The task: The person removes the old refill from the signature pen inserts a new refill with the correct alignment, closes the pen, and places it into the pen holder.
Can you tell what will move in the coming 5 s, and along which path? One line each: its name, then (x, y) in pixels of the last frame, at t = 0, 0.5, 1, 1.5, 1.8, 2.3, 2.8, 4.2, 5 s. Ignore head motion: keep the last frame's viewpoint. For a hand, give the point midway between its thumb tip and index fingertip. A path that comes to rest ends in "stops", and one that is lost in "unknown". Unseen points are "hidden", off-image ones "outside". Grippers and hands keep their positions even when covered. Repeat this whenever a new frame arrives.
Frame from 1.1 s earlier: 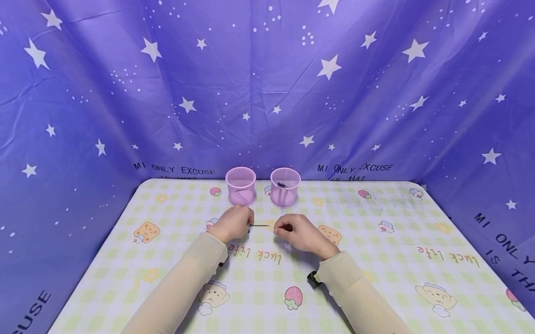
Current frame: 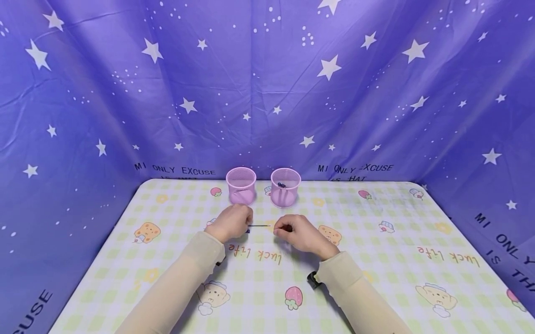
left hand: (253, 224) (252, 217) (253, 207) (252, 195) (252, 189) (254, 191) stops

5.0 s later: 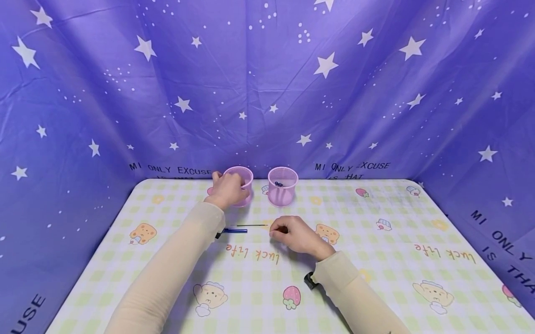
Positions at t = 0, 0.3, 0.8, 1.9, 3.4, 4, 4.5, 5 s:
small metal pen spring: hidden hidden hidden hidden hidden (254, 183) (258, 196) (256, 206)
left hand: (252, 192) (253, 192) (252, 192) (251, 183) (258, 174) (259, 180) (262, 191) (262, 196)

